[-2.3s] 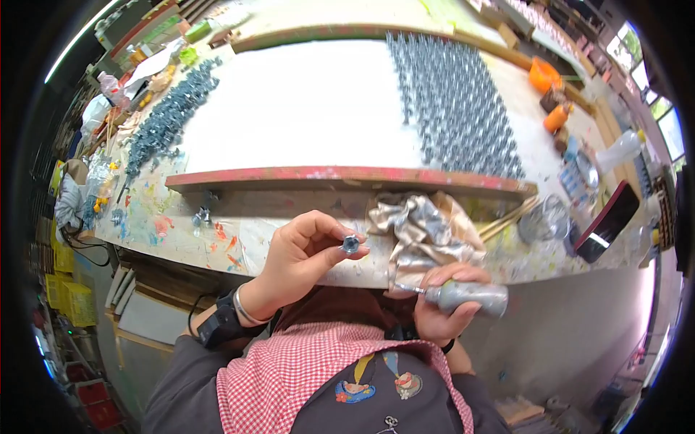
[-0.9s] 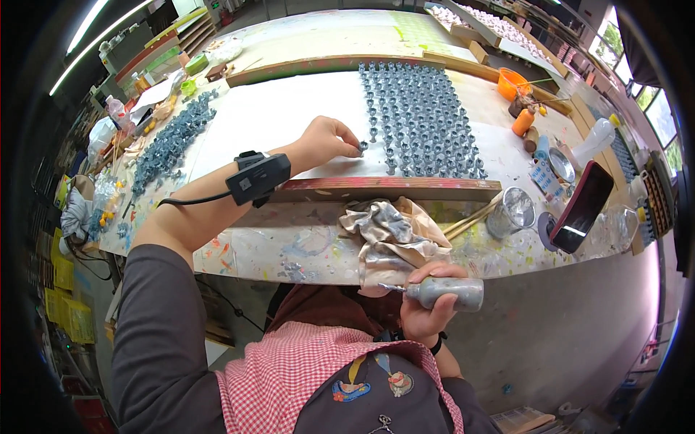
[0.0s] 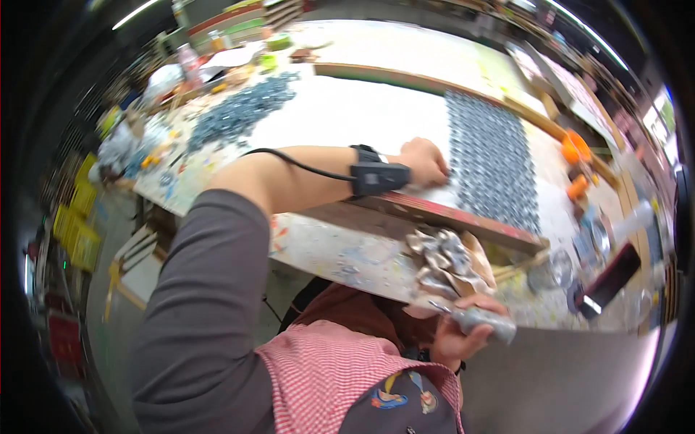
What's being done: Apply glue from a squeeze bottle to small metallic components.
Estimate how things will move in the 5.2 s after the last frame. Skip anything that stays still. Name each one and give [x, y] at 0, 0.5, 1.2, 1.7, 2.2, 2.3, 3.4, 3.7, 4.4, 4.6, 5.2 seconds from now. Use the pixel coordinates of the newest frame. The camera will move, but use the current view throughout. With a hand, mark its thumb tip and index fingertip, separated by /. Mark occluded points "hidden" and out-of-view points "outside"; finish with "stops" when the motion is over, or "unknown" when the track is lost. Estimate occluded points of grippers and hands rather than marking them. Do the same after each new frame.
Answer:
large handful of blue-gray metallic pieces: hidden hidden [254, 128] [219, 157] [232, 143] [233, 144] [222, 191] [238, 199] [295, 217] [297, 217] [286, 209]
left hand: [440, 177]/[437, 177] [338, 104]/[322, 115] [257, 136]/[265, 123] [218, 152]/[204, 142] [238, 147]/[234, 128] [235, 150]/[232, 131] [228, 197]/[227, 180] [242, 208]/[240, 184] [300, 227]/[300, 196] [306, 221]/[304, 190] [216, 189]/[204, 167]
right hand: [492, 327]/[486, 301] [498, 328]/[491, 305] [493, 329]/[487, 307] [495, 327]/[489, 303] [474, 325]/[475, 302] [475, 326]/[477, 302] [488, 317]/[483, 297] [487, 317]/[485, 297] [490, 317]/[484, 296] stops

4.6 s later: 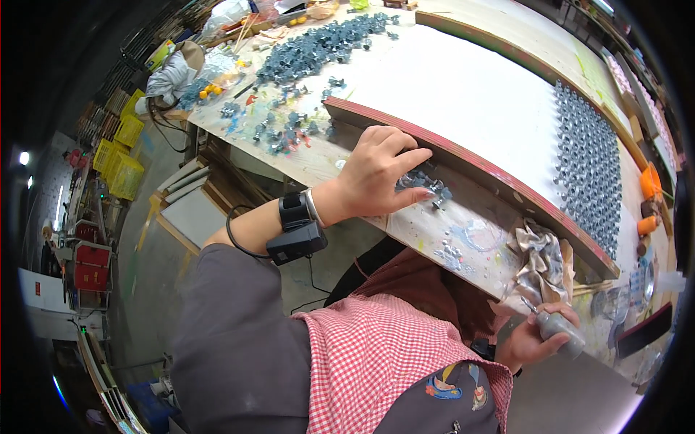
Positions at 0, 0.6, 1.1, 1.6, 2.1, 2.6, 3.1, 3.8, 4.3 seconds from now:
gray squeeze bottle with metal nozzle: [560, 332] [559, 331] [561, 330] [560, 334] [559, 333] [558, 332] [554, 339] [548, 314] [546, 317]
small blue-gray metallic flower piece: hidden hidden hidden hidden hidden [484, 232] [493, 277] stops
large handful of blue-gray metallic pieces: [417, 184] [406, 173] stops
small handful of blue-gray metallic pieces: [287, 132] [298, 124] [345, 154] hidden hidden hidden hidden hidden hidden
left hand: [423, 190]/[428, 154] [306, 128]/[290, 100] [363, 163]/[354, 137] [406, 180]/[398, 142] [443, 198]/[460, 193] [470, 237]/[482, 231] [484, 269]/[500, 260] [477, 269]/[497, 257] [478, 267]/[498, 257]
right hand: [572, 338]/[565, 309] [570, 336]/[565, 309] [575, 338]/[568, 308] [573, 339]/[567, 311] [559, 339]/[559, 313] [557, 337]/[557, 312] [555, 357]/[561, 314] [546, 329]/[550, 292] [545, 333]/[549, 292]

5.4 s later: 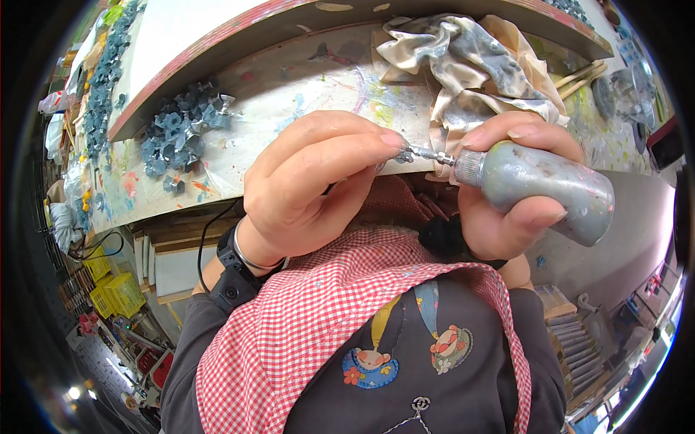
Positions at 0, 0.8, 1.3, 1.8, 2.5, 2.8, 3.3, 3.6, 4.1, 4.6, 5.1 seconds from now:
gray squeeze bottle with metal nozzle: [540, 188] [543, 193] [544, 196] [541, 197] [538, 191] [534, 190] [544, 190] [543, 192] [555, 201] [541, 202] [553, 194]
left hand: [368, 153]/[393, 137] [362, 155]/[389, 138] [362, 153]/[389, 140] [353, 159]/[366, 122] [353, 159]/[369, 126] [356, 162]/[374, 130] [362, 161]/[376, 134] [362, 163]/[373, 131] [355, 156]/[366, 133] [354, 160]/[361, 138] [352, 163]/[367, 159]
right hand: [565, 234]/[517, 112] [558, 240]/[521, 121] [558, 255]/[524, 127] [563, 259]/[530, 131] [552, 254]/[514, 128] [552, 235]/[510, 120] [565, 223]/[517, 118] [567, 240]/[521, 119] [569, 279]/[554, 151] [536, 272]/[522, 137] [579, 234]/[525, 128]

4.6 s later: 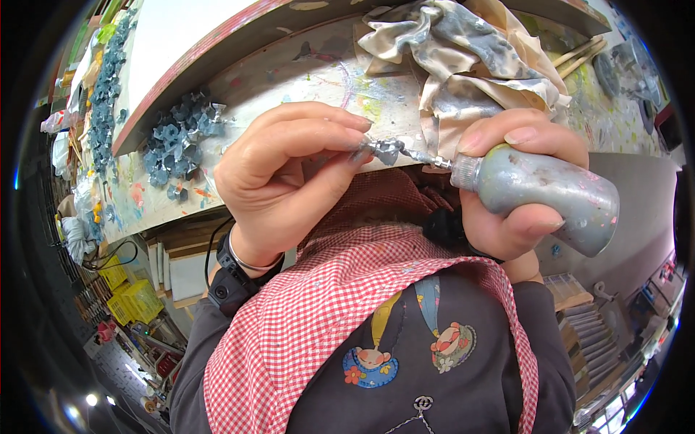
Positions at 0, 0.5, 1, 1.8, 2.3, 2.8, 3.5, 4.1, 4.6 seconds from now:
gray squeeze bottle with metal nozzle: [542, 193] [556, 183] [552, 183] [564, 187] [544, 169] [545, 168] [544, 179] [567, 160] [550, 139]
small blue-gray metallic flower piece: [384, 151] [385, 146] [388, 147] [386, 144] [396, 149] [393, 148] [396, 145] [370, 144] [355, 130]
left hand: [346, 158]/[349, 136] [345, 162]/[356, 157] [343, 164]/[360, 161] [352, 155]/[358, 124] [372, 158]/[377, 129] [370, 157]/[376, 131] [360, 163]/[375, 139] [337, 158]/[340, 134] [321, 131]/[323, 113]
right hand: [539, 270]/[519, 122] [586, 228]/[522, 112] [588, 252]/[534, 113] [595, 257]/[555, 127] [568, 205]/[508, 92] [563, 201]/[510, 93] [565, 216]/[512, 101] [584, 183]/[531, 105] [564, 141]/[510, 102]

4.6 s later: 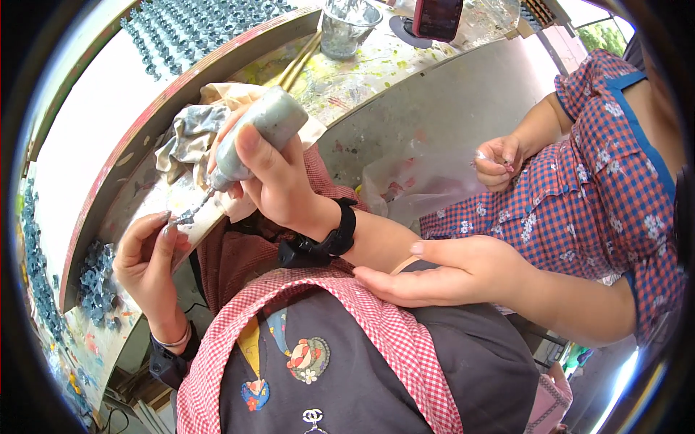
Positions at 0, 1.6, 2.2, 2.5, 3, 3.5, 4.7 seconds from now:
gray squeeze bottle with metal nozzle: [258, 135] [537, 8] [546, 57] [537, 69] [522, 85] [518, 76] [513, 53]
small blue-gray metallic flower piece: [185, 218] [170, 210] [166, 214] [168, 216] [168, 218] [166, 223] [167, 217]
left hand: [166, 230]/[162, 218] [148, 224]/[145, 205] [147, 228]/[142, 209] [149, 228]/[146, 211] stops
right hand: [252, 130]/[228, 137] [572, 2]/[559, 18] [557, 53]/[514, 43] [524, 64]/[485, 58] [554, 89]/[532, 83] [548, 82]/[523, 62] [539, 57]/[510, 38]

